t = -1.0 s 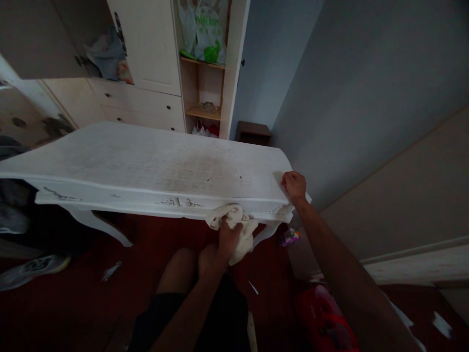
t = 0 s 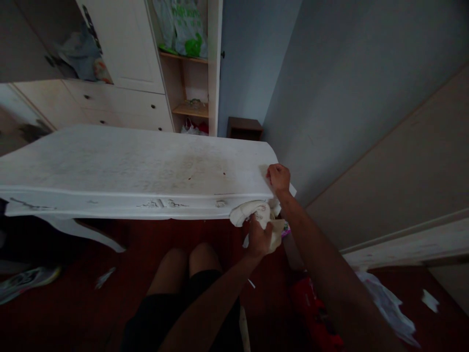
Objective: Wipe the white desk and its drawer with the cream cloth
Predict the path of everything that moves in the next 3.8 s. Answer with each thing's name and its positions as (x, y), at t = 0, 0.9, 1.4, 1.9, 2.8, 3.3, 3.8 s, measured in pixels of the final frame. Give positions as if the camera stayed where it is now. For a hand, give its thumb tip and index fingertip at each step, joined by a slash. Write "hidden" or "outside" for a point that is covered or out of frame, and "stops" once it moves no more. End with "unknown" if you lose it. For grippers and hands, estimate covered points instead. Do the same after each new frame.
cream cloth: (258, 216) (253, 220) (233, 231) (184, 143) (202, 173) stops
left hand: (270, 224)/(261, 209) (254, 234)/(249, 214) (222, 239)/(221, 216) (178, 161)/(167, 132) (134, 163)/(139, 173) (114, 154)/(117, 153) (138, 166)/(136, 158)

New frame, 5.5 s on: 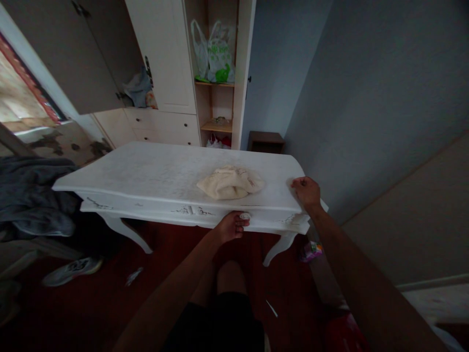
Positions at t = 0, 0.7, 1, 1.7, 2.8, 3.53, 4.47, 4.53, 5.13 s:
cream cloth: (229, 183) (229, 183) (229, 183) (229, 183) (229, 183) (229, 183) (221, 185) (220, 184) (219, 202)
white desk drawer: (245, 216) (248, 227) (247, 228) (247, 242) (238, 262) (237, 264) (241, 262) (239, 262) (236, 264)
left hand: (243, 214)/(246, 220) (242, 235)/(250, 246) (244, 241)/(250, 253) (247, 270)/(253, 282) (249, 312)/(251, 319) (256, 321)/(251, 324) (249, 309)/(250, 297) (248, 309)/(250, 296) unknown
right hand: (295, 182)/(293, 184) (294, 181)/(292, 186) (294, 182)/(291, 186) (295, 183)/(292, 186) (296, 183)/(292, 185) (296, 183)/(292, 186) (216, 181)/(228, 159) (214, 184)/(223, 165) (226, 215)/(230, 198)

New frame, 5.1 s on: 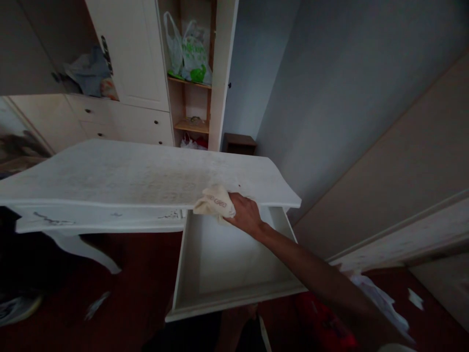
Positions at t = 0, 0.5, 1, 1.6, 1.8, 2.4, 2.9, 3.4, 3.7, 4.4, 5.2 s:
cream cloth: (215, 203) (250, 225) (233, 219) (206, 223) (206, 226) (207, 271) (214, 270) (252, 264) (266, 260) (257, 234) (241, 220)
white desk drawer: (232, 260) (230, 262) (235, 258) (242, 255) (242, 256) (243, 253) (243, 253) (242, 254) (242, 254) stops
right hand: (223, 215)/(225, 198) (255, 227)/(261, 209) (234, 214)/(242, 214) (200, 221)/(203, 214) (201, 227)/(200, 217) (204, 280)/(194, 264) (216, 280)/(197, 282) (255, 272)/(235, 269) (274, 263)/(253, 259) (262, 244)/(253, 222) (242, 218)/(246, 209)

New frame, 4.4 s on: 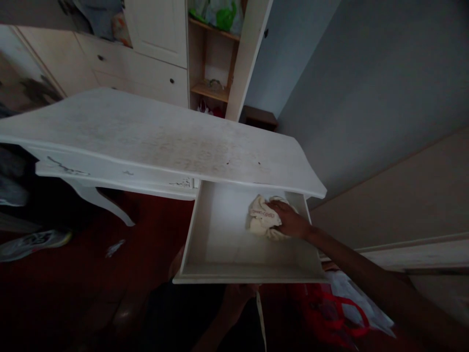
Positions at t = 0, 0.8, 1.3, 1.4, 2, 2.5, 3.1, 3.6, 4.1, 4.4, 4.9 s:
cream cloth: (266, 216) (252, 200) (214, 195) (214, 199) (218, 234) (232, 235) (287, 234) (284, 211) (255, 201) (217, 218) (215, 239)
right hand: (271, 227)/(265, 204) (255, 198)/(260, 189) (210, 197)/(208, 182) (210, 204)/(207, 190) (205, 248)/(200, 250) (229, 254)/(221, 260) (281, 251)/(282, 257) (274, 214)/(271, 214) (257, 202)/(253, 187) (213, 219)/(208, 210) (209, 253)/(201, 256)

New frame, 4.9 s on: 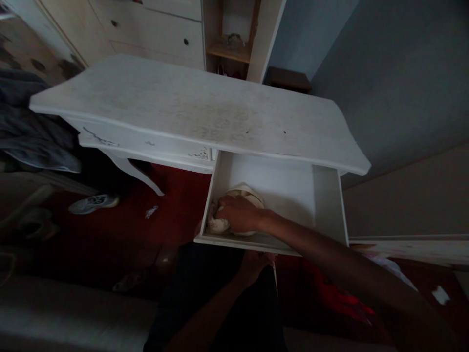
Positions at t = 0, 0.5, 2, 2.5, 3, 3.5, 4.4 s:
cream cloth: (232, 209) (226, 218) (279, 244) (320, 239) (298, 182) (321, 124) (309, 129)
white desk drawer: (275, 204) (275, 207) hidden (254, 209) (254, 211) (261, 211) (265, 207)
right hand: (227, 221)/(220, 223) (238, 218)/(218, 217) (284, 259)/(264, 237) (333, 247)/(313, 237) (305, 188)/(294, 186) (331, 131)/(327, 105) (337, 130)/(325, 126)

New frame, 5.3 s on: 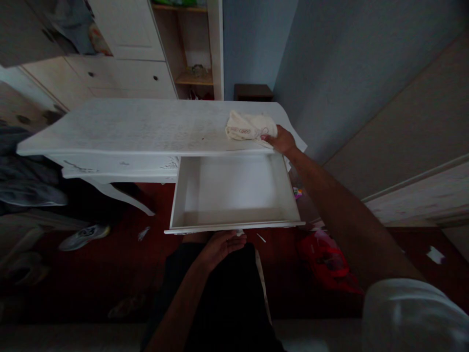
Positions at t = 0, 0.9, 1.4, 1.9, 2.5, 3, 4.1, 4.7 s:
white desk drawer: (234, 194) (233, 185) (233, 178) (234, 172) (230, 166) stops
left hand: (236, 232)/(238, 234) (237, 209)/(241, 216) (234, 192)/(238, 197) (230, 177)/(235, 179) (230, 166)/(234, 168) (230, 162)/(232, 164) (170, 125)/(173, 129) (173, 128)/(169, 133)
right hand: (259, 135)/(268, 130) (263, 138)/(270, 133) (267, 137)/(271, 131) stops

